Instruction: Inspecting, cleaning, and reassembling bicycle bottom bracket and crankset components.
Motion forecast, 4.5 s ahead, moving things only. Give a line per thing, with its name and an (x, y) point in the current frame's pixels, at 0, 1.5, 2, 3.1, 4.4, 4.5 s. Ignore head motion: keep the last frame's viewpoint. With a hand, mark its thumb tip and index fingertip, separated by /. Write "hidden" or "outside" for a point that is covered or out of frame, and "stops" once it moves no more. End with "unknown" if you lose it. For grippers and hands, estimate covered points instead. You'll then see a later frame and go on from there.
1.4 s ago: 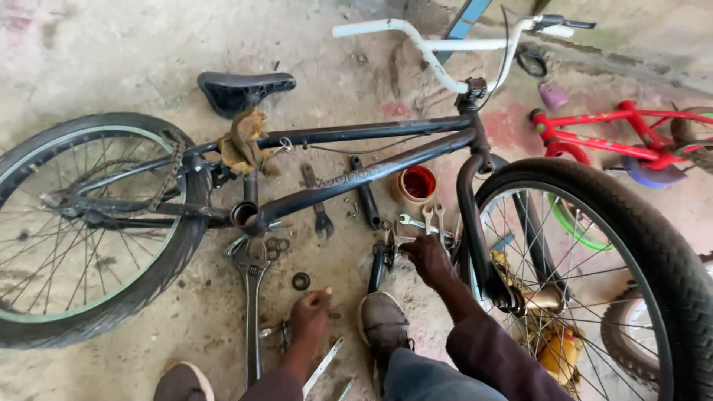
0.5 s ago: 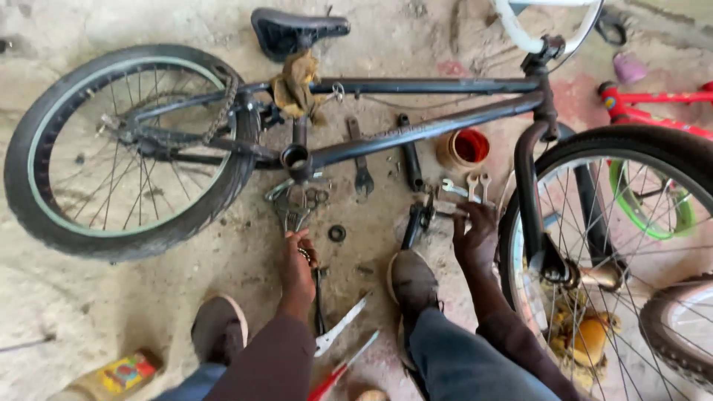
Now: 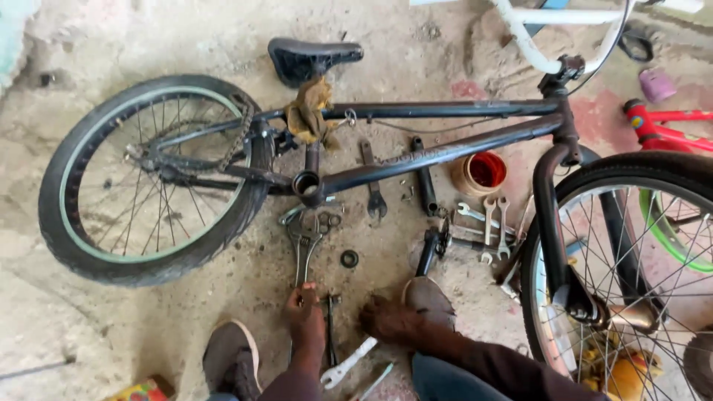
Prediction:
caged ball bearing ring: (301, 299) (382, 274) (371, 267) (282, 273) (291, 243) (290, 241)
left hand: (306, 287)/(317, 287) (361, 255)/(384, 254) (369, 263)/(369, 260) (289, 270)/(280, 271) (293, 247)/(281, 245) (299, 250)/(288, 245)
right hand: (369, 329)/(364, 323) (379, 290)/(380, 277) (390, 279)/(392, 264) (395, 274)/(395, 275) stops

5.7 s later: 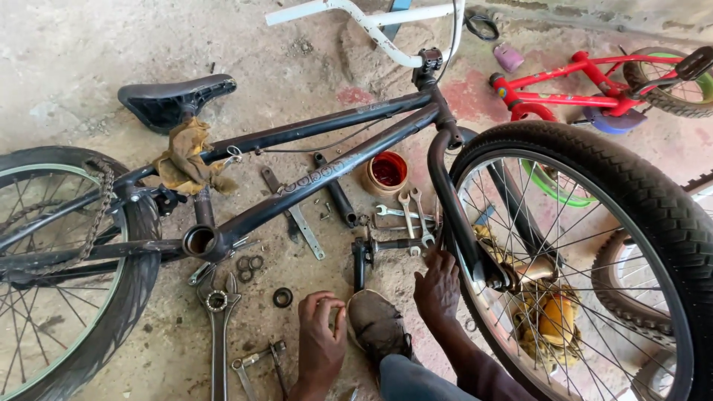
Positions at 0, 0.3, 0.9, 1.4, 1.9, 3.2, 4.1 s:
L-handle socket wrench: hidden hidden (445, 253) (414, 312) (387, 303) (171, 342) hidden
left hand: (344, 314)/(340, 309) (346, 317)/(343, 311) (356, 316)/(354, 313) (417, 344)/(408, 312) (391, 323)/(392, 317) (59, 254)/(108, 241) outside
right hand: (418, 275)/(434, 259) (430, 273)/(435, 256) (447, 261)/(453, 262) (421, 294)/(408, 303) (405, 254)/(405, 270) (371, 256)/(371, 252) outside

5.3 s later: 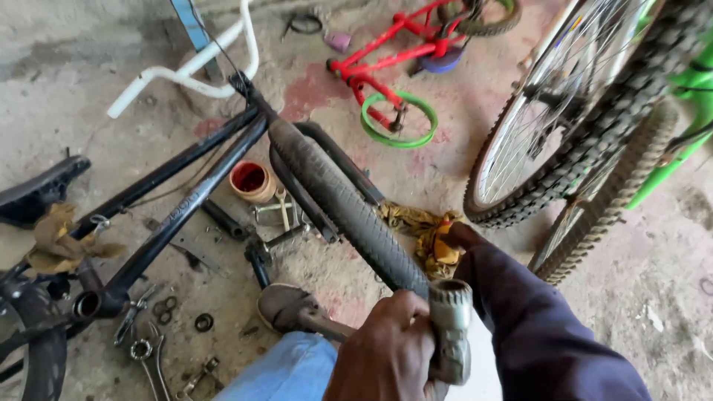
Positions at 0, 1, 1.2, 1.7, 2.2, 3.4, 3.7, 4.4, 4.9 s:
L-handle socket wrench: (446, 332) (240, 301) (14, 316) outside outside outside outside outside outside
yellow oil bottle with red cap: (446, 242) (421, 214) (420, 178) outside outside outside stops
left hand: (438, 356)/(431, 338) (305, 320)/(293, 290) (128, 316)/(135, 280) outside outside outside outside outside outside
right hand: (439, 239)/(446, 234) (406, 217)/(425, 206) (417, 184)/(439, 168) (13, 259)/outside outside outside outside outside outside

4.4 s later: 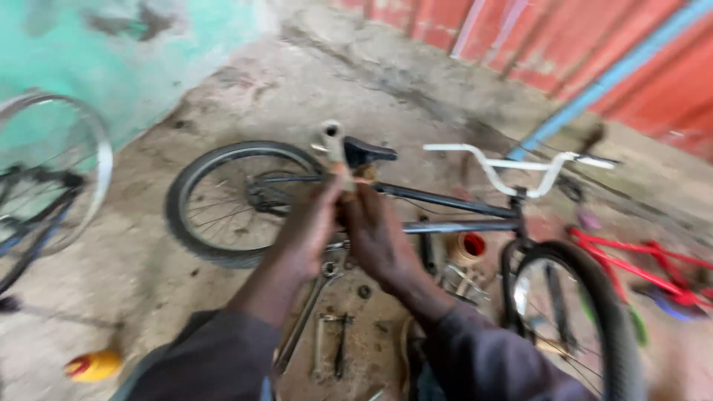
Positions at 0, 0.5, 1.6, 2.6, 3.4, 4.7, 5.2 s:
L-handle socket wrench: (336, 162) (339, 191) (393, 184) (353, 185) (344, 196) (344, 208) (347, 207)
left hand: (339, 164)/(365, 178) (335, 165)/(357, 178) (379, 223)/(369, 220) (357, 192)/(353, 200) (322, 142)/(339, 173) (365, 187)/(359, 194) (350, 187)/(350, 193)
right hand: (341, 192)/(330, 209) (349, 188)/(328, 221) (405, 149)/(383, 165) (419, 192)/(425, 192) (395, 215)/(388, 207) (359, 236)/(372, 243) (363, 230)/(370, 230)

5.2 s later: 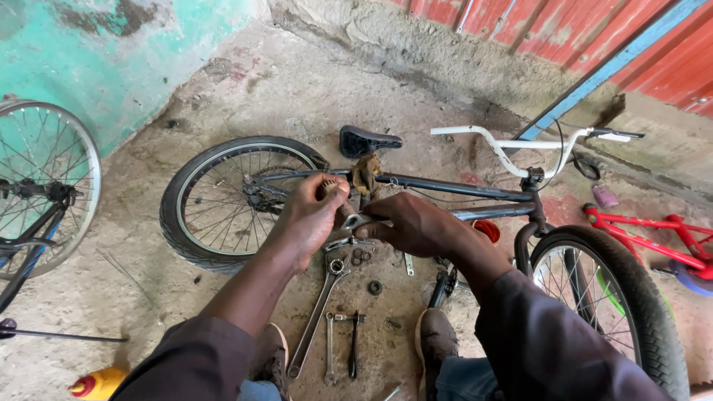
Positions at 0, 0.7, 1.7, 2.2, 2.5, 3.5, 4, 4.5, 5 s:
L-handle socket wrench: (343, 208) (364, 208) (379, 251) (384, 265) (377, 278) (392, 309) (492, 307) (511, 323) (428, 268)
left hand: (345, 188)/(345, 192) (377, 221)/(359, 223) (375, 264)/(355, 260) (384, 274)/(370, 268) (379, 285)/(372, 282) (397, 317)/(391, 311) (517, 323)/(485, 320) (538, 340)/(514, 338) (447, 276)/(425, 281)
right hand: (361, 234)/(369, 232) (373, 221)/(372, 217) (409, 237)/(403, 223) (466, 234)/(465, 236) (455, 291)/(466, 283) (488, 287)/(493, 277) outside outside (471, 398)/(471, 398)

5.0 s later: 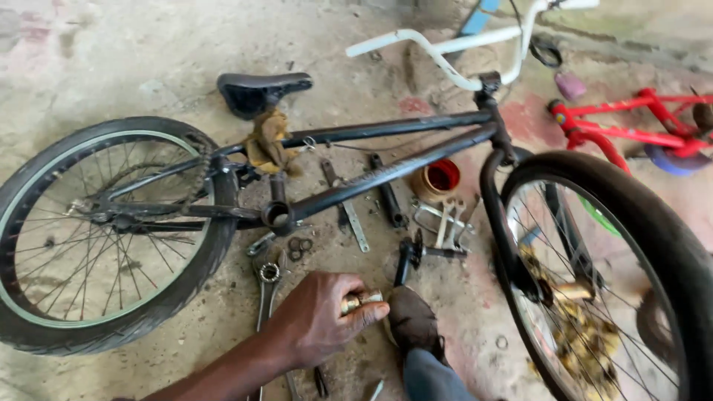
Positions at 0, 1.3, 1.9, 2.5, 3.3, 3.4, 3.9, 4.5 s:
L-handle socket wrench: (359, 301) (389, 233) (417, 210) (400, 205) (296, 285) (296, 284) (307, 287) (320, 281)
claw hammer: hidden (457, 296) (472, 299) (462, 302) (457, 274) stops
black crank arm with sprocket and spindle: (416, 250) (416, 250) (416, 250) (416, 250) (416, 250) (392, 248) (400, 248) (399, 251)
left hand: (387, 312)/(360, 318) (358, 227)/(393, 230) (439, 211)/(435, 227) (417, 206)/(417, 210) (313, 275)/(322, 288) (314, 274)/(320, 289) (325, 276)/(334, 288) (338, 274)/(346, 295)
right hand: (458, 366)/(458, 365) (460, 321)/(466, 325) (467, 310)/(467, 328) (470, 308)/(476, 328) (414, 240)/(423, 233) (409, 242)/(409, 246) (395, 248)/(402, 244) (398, 249)/(404, 242)

